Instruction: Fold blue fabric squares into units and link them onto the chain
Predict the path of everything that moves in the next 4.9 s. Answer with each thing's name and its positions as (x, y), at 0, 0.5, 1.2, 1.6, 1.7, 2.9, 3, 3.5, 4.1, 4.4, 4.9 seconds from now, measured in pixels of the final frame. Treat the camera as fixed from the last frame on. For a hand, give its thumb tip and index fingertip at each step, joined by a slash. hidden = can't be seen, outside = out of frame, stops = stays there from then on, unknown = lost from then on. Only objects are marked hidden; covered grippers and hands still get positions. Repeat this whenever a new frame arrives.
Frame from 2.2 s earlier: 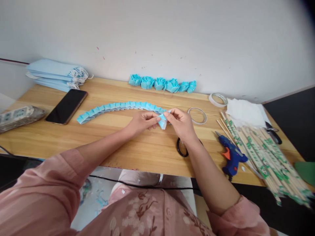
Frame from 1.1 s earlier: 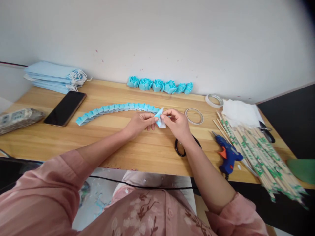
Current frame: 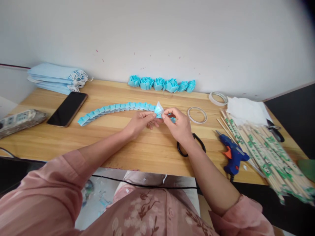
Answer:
folded blue fabric square: (158, 110) (159, 111) (159, 111) (159, 112) (159, 112) (163, 113) (163, 113) (162, 114) (163, 123) (161, 117) (161, 115)
left hand: (160, 115)/(160, 121) (161, 117)/(160, 125) (158, 115)/(156, 124) (156, 115)/(156, 125) (156, 115)/(157, 124) (160, 116)/(156, 119) (161, 118)/(156, 119) (161, 114)/(157, 120) (165, 122)/(157, 128) (162, 116)/(155, 124) (161, 115)/(156, 122)
right hand: (163, 116)/(163, 117) (163, 116)/(164, 117) (164, 116)/(164, 107) (162, 116)/(163, 118) (162, 116)/(164, 119) (164, 113)/(165, 117) (164, 113)/(165, 117) (162, 114)/(164, 119) (166, 110)/(168, 115) (164, 112)/(164, 122) (161, 116)/(163, 121)

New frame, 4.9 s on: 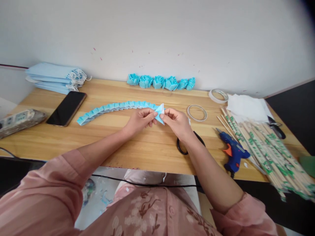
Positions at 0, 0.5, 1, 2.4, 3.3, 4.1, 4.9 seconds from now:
folded blue fabric square: (160, 113) (156, 109) (156, 110) (163, 122) (161, 116) stops
left hand: (161, 113)/(155, 121) (156, 109)/(152, 118) (156, 110)/(152, 118) (163, 121)/(157, 125) (162, 117)/(155, 121) stops
right hand: (160, 115)/(163, 119) (159, 116)/(161, 120) (159, 115)/(161, 116) (171, 105)/(173, 109) (185, 123)/(185, 122) (187, 121)/(184, 121) (186, 147)/(187, 144)

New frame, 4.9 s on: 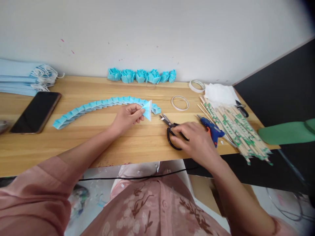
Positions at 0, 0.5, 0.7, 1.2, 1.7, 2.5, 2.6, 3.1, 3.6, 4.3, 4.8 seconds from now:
folded blue fabric square: (147, 110) (147, 109) (147, 110) (148, 111) (148, 110) (148, 111) (149, 112) (149, 115) (150, 119) (148, 117) (146, 115)
black scissors: (174, 130) (186, 132) (181, 134) (171, 136) stops
small piece of white tape: hidden hidden (161, 122) (161, 122) (161, 122) (163, 119) (164, 118) (158, 116) (155, 127) (156, 123) (153, 125)
left hand: (148, 110)/(142, 116) (147, 110)/(141, 115) (148, 110)/(141, 116) (147, 110)/(142, 116) (148, 111)/(142, 116) (149, 111)/(141, 116) (150, 111)/(142, 117) (149, 115)/(144, 120) (151, 117)/(145, 122) (149, 114)/(145, 118) (149, 111)/(146, 115)
right hand: (173, 135)/(174, 132) (198, 130)/(196, 136) (198, 128)/(197, 136) (167, 123)/(164, 123) (164, 123)/(164, 127) (166, 119)/(165, 120) (167, 116)/(165, 117) (160, 117)/(152, 112) (158, 127)/(150, 119) (159, 123)/(150, 113) (156, 126)/(148, 112)

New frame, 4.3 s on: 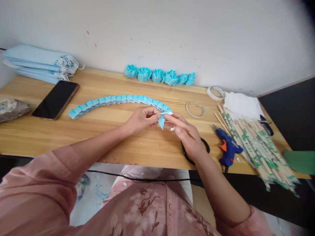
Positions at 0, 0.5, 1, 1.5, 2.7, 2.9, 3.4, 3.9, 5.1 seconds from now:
small piece of white tape: (172, 129) (169, 130) (174, 131) (172, 131) (168, 133) (165, 133) (160, 138) (161, 142) (177, 127)
right hand: (174, 129)/(166, 116) (170, 131)/(164, 115) (176, 131)/(171, 114) (174, 131)/(169, 114) (171, 134)/(165, 116) (167, 133)/(164, 114) (163, 139)/(161, 118) (163, 143)/(159, 123) (178, 126)/(167, 115)

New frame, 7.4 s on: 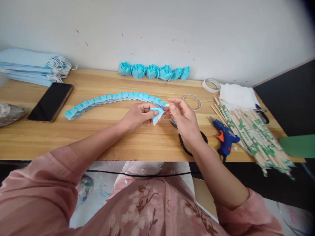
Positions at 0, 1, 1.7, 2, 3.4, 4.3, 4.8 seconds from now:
small piece of white tape: (167, 105) (159, 110) (163, 107) (159, 110) hidden hidden hidden
left hand: (165, 113)/(156, 116) (163, 112)/(156, 116) (163, 112)/(155, 115) (164, 111)/(157, 115) (162, 111)/(156, 116) (161, 113)/(157, 116) (162, 121)/(159, 122)
right hand: (170, 104)/(167, 102) (160, 108)/(164, 103) (164, 105)/(164, 102) (161, 109)/(163, 101) (167, 112)/(163, 114) (164, 113)/(160, 115) (164, 116)/(160, 118)

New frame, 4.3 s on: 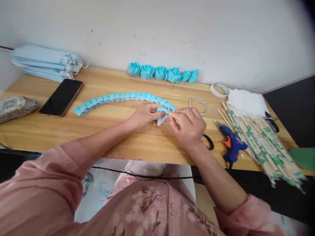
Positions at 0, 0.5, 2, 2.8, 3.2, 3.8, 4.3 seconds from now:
folded blue fabric square: (162, 116) (164, 122) (161, 123) (162, 119) (162, 123) (169, 105) (162, 110)
left hand: (169, 115)/(164, 117) (169, 123)/(166, 124) (169, 123)/(165, 123) (169, 113)/(165, 120) (170, 119)/(164, 122) (173, 112)/(168, 115) (167, 119)/(163, 117)
right hand: (172, 115)/(167, 117) (172, 118)/(168, 119) (172, 120)/(166, 120) (180, 116)/(170, 113) (170, 118)/(165, 111) (175, 110)/(172, 102) (166, 113)/(165, 106)

